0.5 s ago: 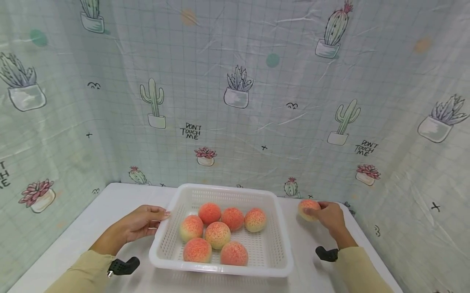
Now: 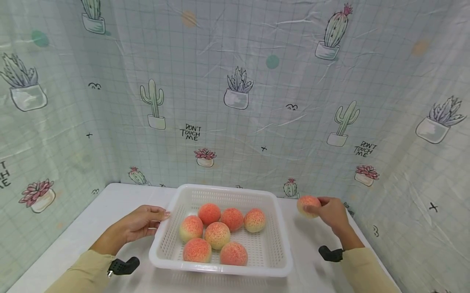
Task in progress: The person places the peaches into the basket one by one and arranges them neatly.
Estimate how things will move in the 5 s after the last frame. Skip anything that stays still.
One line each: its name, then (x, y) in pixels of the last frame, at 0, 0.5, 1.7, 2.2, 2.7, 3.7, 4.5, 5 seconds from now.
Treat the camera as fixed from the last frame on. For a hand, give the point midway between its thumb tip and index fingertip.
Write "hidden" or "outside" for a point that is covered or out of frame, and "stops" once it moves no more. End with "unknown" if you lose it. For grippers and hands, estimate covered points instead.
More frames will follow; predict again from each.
pink and yellow peach: (308, 207) (306, 204) (290, 207) (281, 211) (274, 216) (266, 221) (259, 228) (256, 232)
right hand: (310, 204) (306, 202) (289, 206) (279, 210) (271, 214) (262, 220) (256, 228) (251, 231)

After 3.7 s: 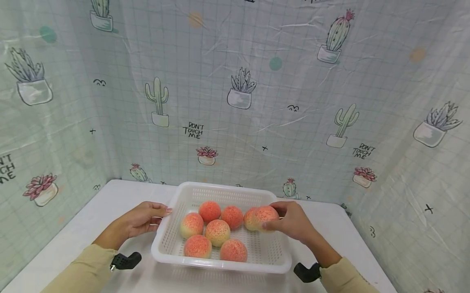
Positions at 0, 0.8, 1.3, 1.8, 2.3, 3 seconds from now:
pink and yellow peach: (267, 219) (259, 225) (256, 230) (253, 231) stops
right hand: (262, 217) (256, 226) (252, 229) (249, 232) (248, 237) (249, 241)

